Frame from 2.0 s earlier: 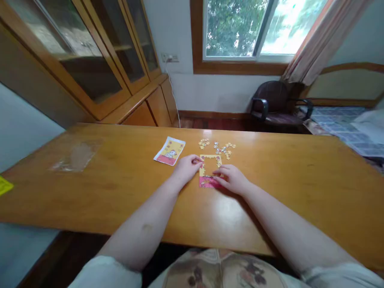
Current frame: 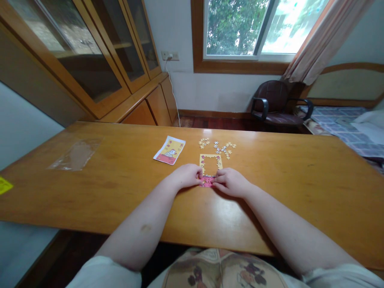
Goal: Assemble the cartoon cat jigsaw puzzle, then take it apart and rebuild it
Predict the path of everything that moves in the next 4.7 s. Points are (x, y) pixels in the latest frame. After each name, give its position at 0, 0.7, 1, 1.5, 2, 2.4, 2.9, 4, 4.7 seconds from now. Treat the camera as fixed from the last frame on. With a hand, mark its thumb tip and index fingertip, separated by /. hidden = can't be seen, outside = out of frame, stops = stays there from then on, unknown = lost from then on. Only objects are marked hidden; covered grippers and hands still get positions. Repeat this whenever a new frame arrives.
left hand: (202, 183)/(200, 180) (203, 184)/(200, 180) (202, 181)/(200, 180) (202, 179)/(201, 179) (201, 179)/(201, 180) (207, 182)/(205, 181) (209, 177)/(204, 157) (209, 173)/(205, 158) (202, 158)/(202, 152)
right hand: (213, 184)/(214, 187) (212, 186)/(209, 184) (212, 186)/(209, 183) (212, 187)/(208, 183) (211, 188)/(209, 185) (211, 185)/(210, 183) (214, 175)/(213, 166) (225, 150)/(224, 150) (215, 146)/(215, 144)

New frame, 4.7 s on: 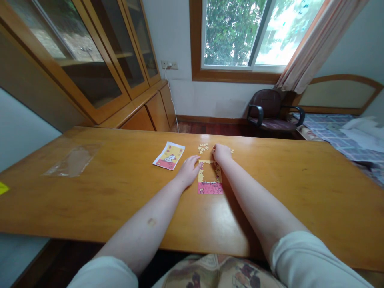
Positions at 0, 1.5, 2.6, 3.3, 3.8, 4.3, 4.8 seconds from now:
white patterned jigsaw piece: (214, 150) (211, 178) (210, 181) stops
left hand: (201, 163)/(201, 158) (201, 165)/(202, 162) (207, 187)/(209, 179) (202, 181)/(208, 183) (202, 181)/(209, 183) (202, 182)/(210, 183) (201, 175)/(208, 173)
right hand: (214, 151)/(214, 149) (214, 179)/(212, 180) (215, 189)/(210, 188) (215, 187)/(211, 188) (215, 186)/(211, 186) (214, 185)/(212, 186) (221, 167)/(219, 158)

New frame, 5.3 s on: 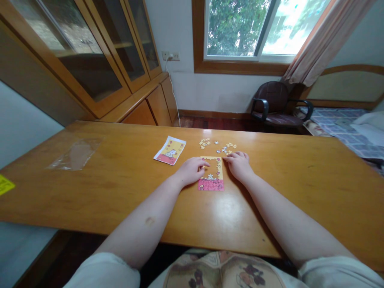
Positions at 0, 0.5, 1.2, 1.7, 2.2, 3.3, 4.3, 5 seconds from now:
white and yellow jigsaw piece: (224, 158) (226, 159) (224, 162) (208, 178) stops
left hand: (203, 169)/(209, 168) (202, 167)/(208, 167) (201, 165)/(207, 163) (199, 162)/(204, 160) (202, 188)/(205, 160) (203, 188)/(206, 162) (197, 163)/(199, 151) (198, 174)/(204, 164)
right hand: (227, 160)/(223, 160) (228, 160)/(225, 162) (225, 164)/(224, 164) (209, 180)/(208, 181) (210, 200)/(210, 182) (202, 193)/(207, 177) (209, 182)/(211, 172) (217, 176)/(217, 160)

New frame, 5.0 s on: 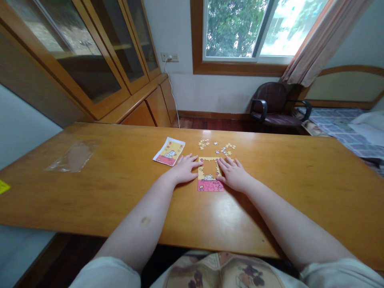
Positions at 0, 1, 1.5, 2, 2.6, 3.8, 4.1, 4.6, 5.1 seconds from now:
yellow jigsaw piece: hidden (223, 164) (222, 165) (222, 166) (223, 170) (221, 176) (220, 176) (220, 175) (219, 173)
left hand: (197, 175)/(203, 164) (199, 171)/(198, 158) (199, 171)/(199, 160) (198, 170)/(197, 165) (198, 172)/(197, 169) (201, 183)/(202, 161) (201, 183)/(201, 162) (199, 177)/(204, 164) (198, 176)/(203, 167)
right hand: (216, 177)/(217, 160) (223, 165)/(222, 168) (223, 166)/(222, 169) (223, 167)/(222, 170) (224, 171)/(227, 177) (222, 181)/(220, 178) (222, 181)/(221, 179) (222, 180)/(220, 177) (222, 179)/(220, 176)

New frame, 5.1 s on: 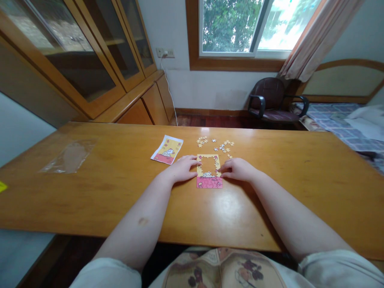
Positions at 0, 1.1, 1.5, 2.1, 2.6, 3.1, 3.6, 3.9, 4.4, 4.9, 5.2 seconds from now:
left hand: (197, 174)/(202, 164) (196, 173)/(201, 161) (196, 173)/(201, 161) (216, 191)/(219, 192) (216, 198)/(217, 195) (202, 176)/(207, 163) (198, 185)/(196, 164) (198, 182)/(196, 163) (199, 159)/(197, 157) stops
right hand: (221, 176)/(218, 173) (221, 169)/(221, 167) (222, 173)/(223, 174) (222, 172)/(221, 173) (221, 173)/(221, 173) (219, 170)/(217, 164) (216, 178)/(215, 157) (216, 176)/(215, 160) (220, 159)/(221, 148) (226, 152)/(225, 148) (230, 153)/(225, 151)

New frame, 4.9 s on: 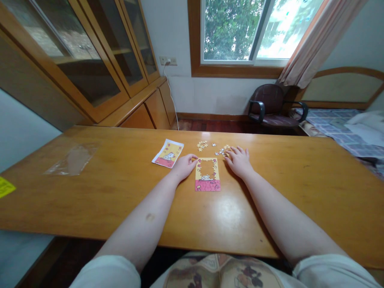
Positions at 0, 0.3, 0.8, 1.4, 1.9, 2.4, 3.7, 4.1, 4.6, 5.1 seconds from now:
pale jigsaw piece: (226, 156) (226, 156) (225, 160) (225, 165) (214, 179) stops
left hand: (197, 161)/(197, 161) (198, 161)/(198, 161) (198, 162)/(198, 161) (197, 162)/(197, 161) (197, 162)/(198, 161) (198, 162)/(198, 161) (201, 181)/(196, 176) stops
right hand: (226, 157)/(225, 152) (230, 157)/(225, 155) (224, 161)/(223, 160) (226, 164)/(226, 166) (218, 179)/(215, 179) (216, 180)/(213, 182) (208, 205)/(214, 183) (208, 203)/(214, 180) (208, 199)/(213, 179) (208, 198)/(213, 178)

